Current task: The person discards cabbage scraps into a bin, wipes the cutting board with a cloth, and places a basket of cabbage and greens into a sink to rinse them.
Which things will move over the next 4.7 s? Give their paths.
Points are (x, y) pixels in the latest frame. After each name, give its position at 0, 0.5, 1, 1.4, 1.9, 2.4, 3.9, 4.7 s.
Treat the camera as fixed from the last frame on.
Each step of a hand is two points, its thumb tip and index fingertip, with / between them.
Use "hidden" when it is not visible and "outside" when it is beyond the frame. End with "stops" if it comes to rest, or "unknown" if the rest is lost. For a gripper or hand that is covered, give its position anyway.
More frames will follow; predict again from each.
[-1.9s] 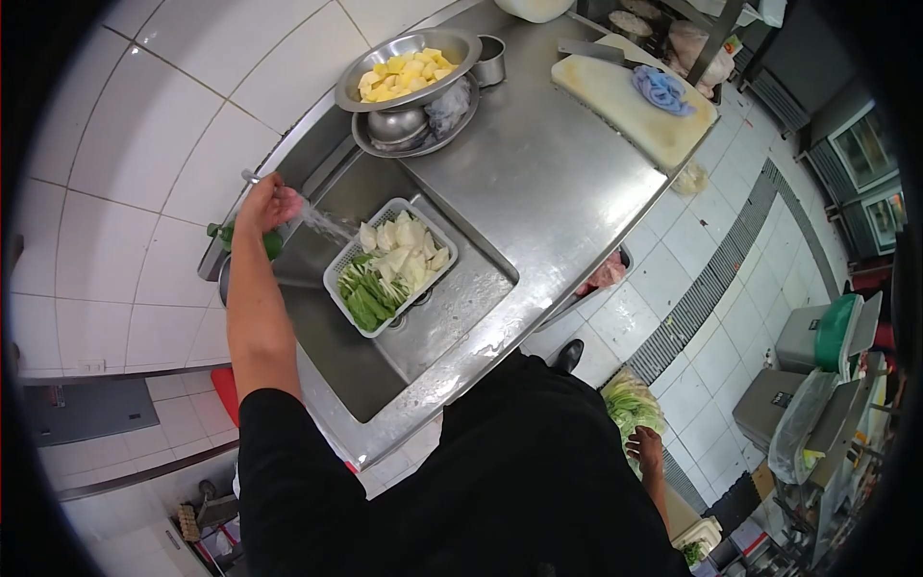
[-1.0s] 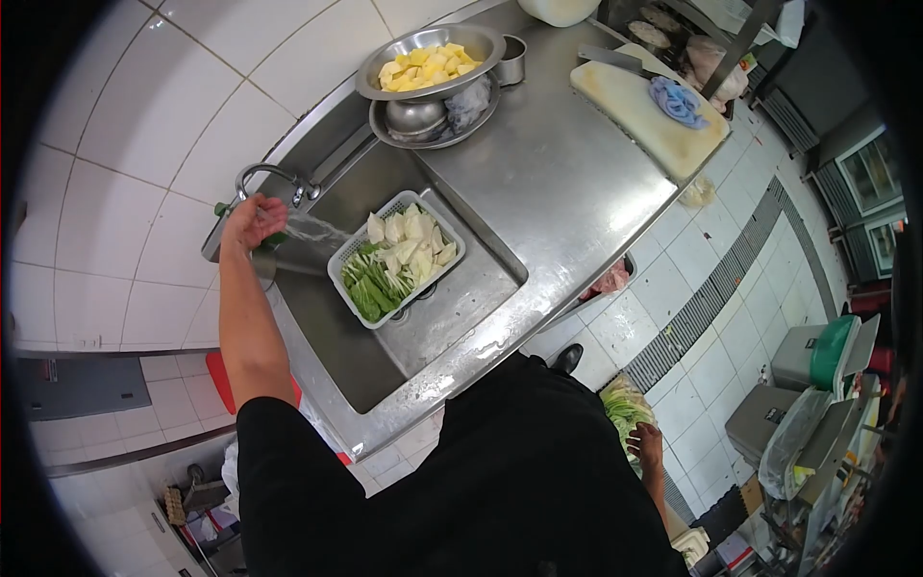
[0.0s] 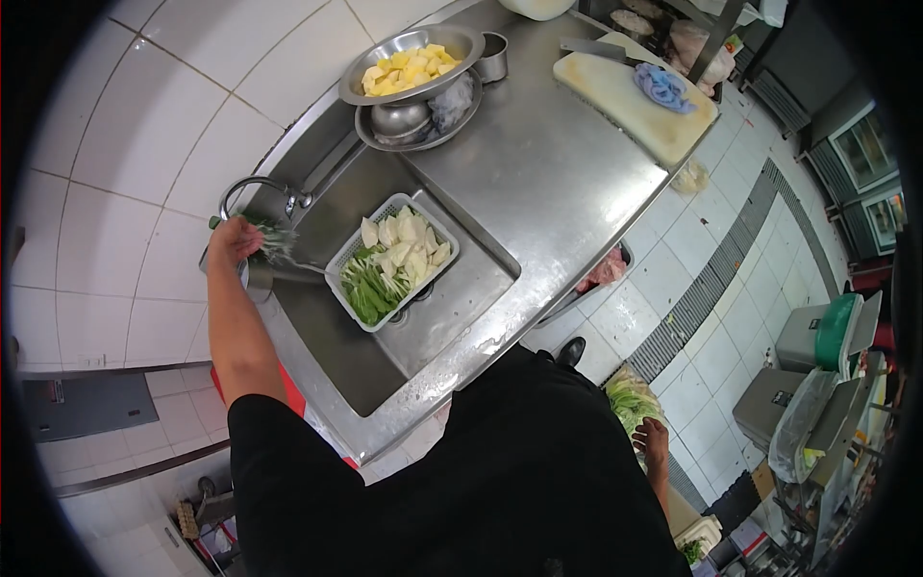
curved chrome faucet spout: (245, 180) (244, 182) hidden hidden hidden hidden (256, 165) (251, 174)
left hand: (245, 220)/(251, 229) (248, 224)/(254, 235) (316, 131)/(346, 130) (410, 43)/(442, 49) (498, 14)/(524, 27) (514, 36)/(535, 47) (288, 164)/(298, 177) (279, 174)/(279, 182)
right hand: (647, 420)/(643, 419) (644, 421)/(640, 421) (650, 422)/(646, 421) (635, 436)/(631, 436) (632, 445)/(628, 445) (631, 449)/(626, 449) (639, 427)/(635, 426) (646, 416)/(642, 415)

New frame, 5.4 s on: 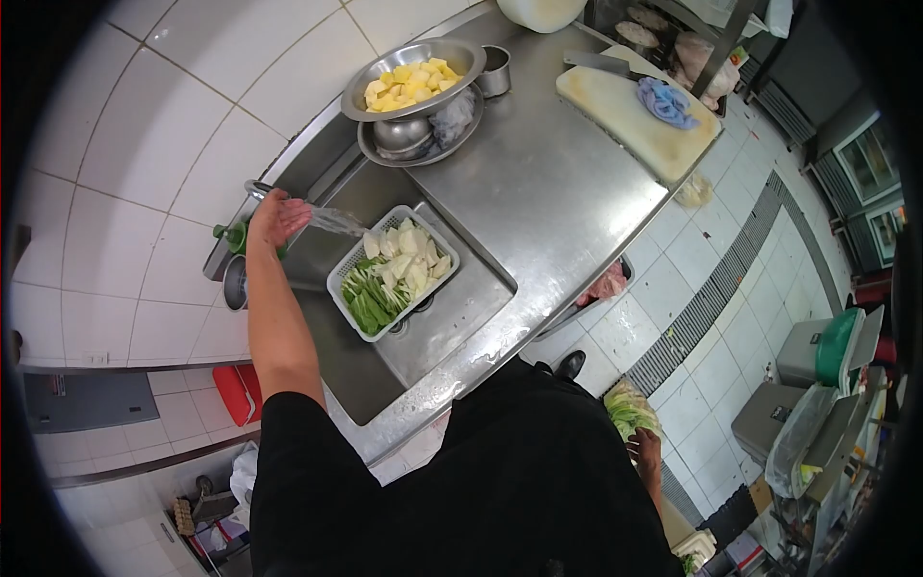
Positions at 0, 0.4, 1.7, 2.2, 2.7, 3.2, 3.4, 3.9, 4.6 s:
left hand: (285, 191)/(298, 201) (285, 191)/(299, 200) (285, 190)/(294, 195) (286, 190)/(301, 195) (287, 189)/(301, 195) (286, 189)/(300, 195) (286, 188)/(301, 193) (285, 189)/(295, 196) (279, 201)/(287, 216)

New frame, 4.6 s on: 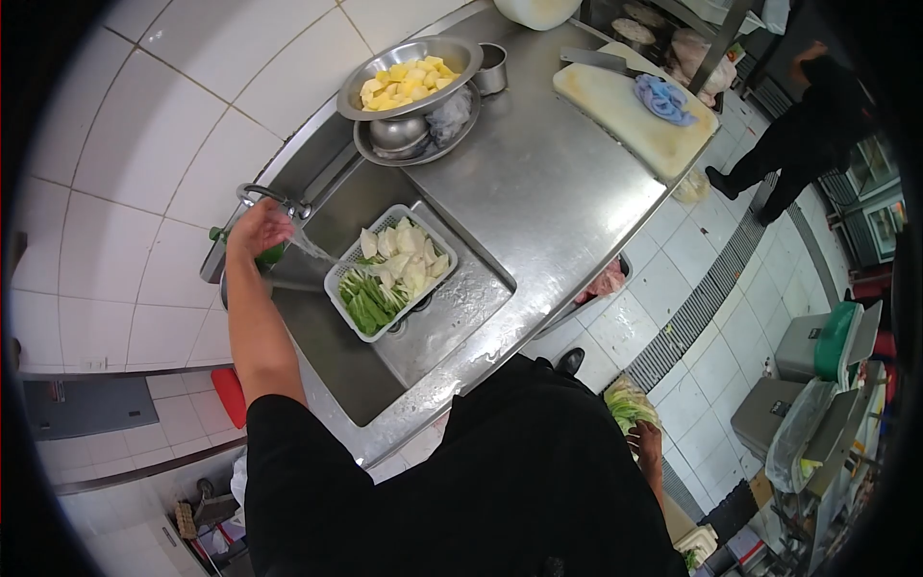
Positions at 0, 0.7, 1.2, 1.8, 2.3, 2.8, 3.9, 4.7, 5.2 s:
left hand: (275, 202)/(284, 217) (263, 220)/(273, 228) (264, 222)/(275, 227) (248, 234)/(254, 235) (247, 235)/(251, 237) (243, 240)/(245, 244) (241, 244)/(247, 251) (249, 235)/(258, 240) (369, 301)/(361, 307)

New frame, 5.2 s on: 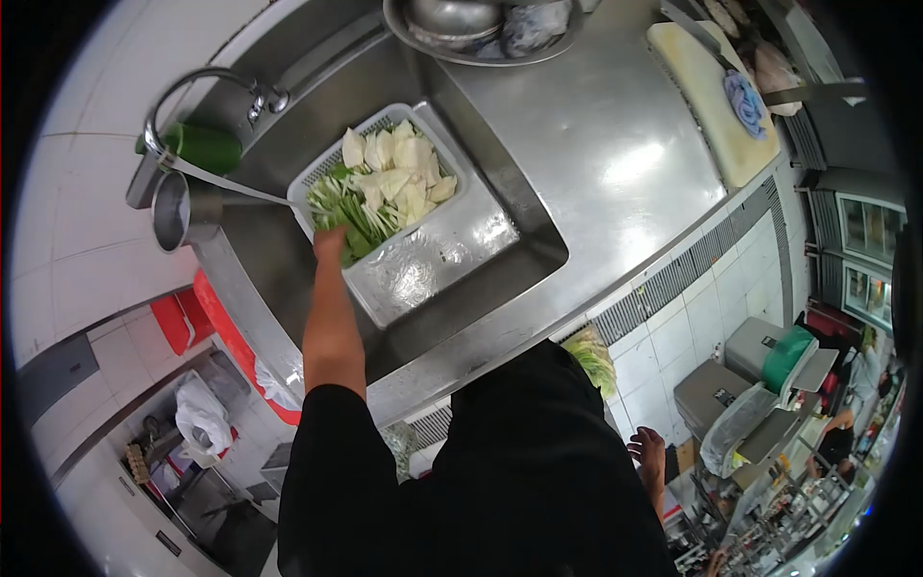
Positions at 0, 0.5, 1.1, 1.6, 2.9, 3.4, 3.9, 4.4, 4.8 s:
curved chrome faucet spout: (189, 76) (189, 76) (189, 76) (186, 77) (214, 56) (213, 54) (211, 55) (203, 67) (199, 66)
left hand: (346, 224)/(334, 229) (345, 231)/(335, 236) (317, 228)/(314, 228) (184, 116)/(202, 124) (264, 54)/(290, 61) (268, 53)/(293, 68) (270, 59)/(293, 77) (253, 83)/(269, 108) (241, 99)/(259, 119)
right hand: (644, 429)/(638, 429) (644, 408)/(641, 408) (642, 395)/(638, 394) (639, 383)/(634, 381) (631, 399)/(625, 398) unknown

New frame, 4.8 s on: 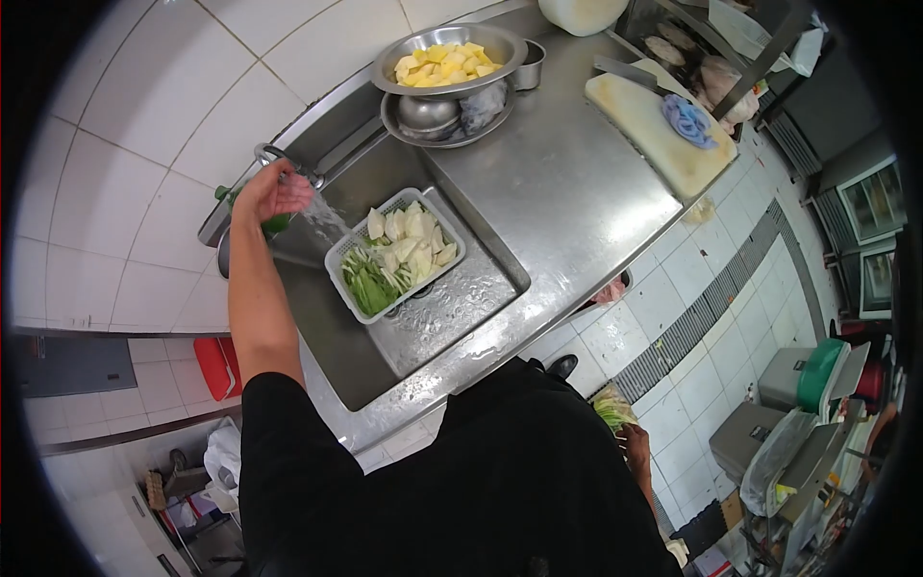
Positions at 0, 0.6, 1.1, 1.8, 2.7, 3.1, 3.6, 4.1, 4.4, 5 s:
left hand: (292, 169)/(303, 183) (294, 168)/(305, 179) (294, 167)/(303, 179) (286, 163)/(295, 177) (305, 182)/(311, 191) (317, 194)/(322, 196) (288, 176)/(290, 172) (300, 158)/(305, 167) (307, 150)/(314, 158) (304, 140)/(313, 150)

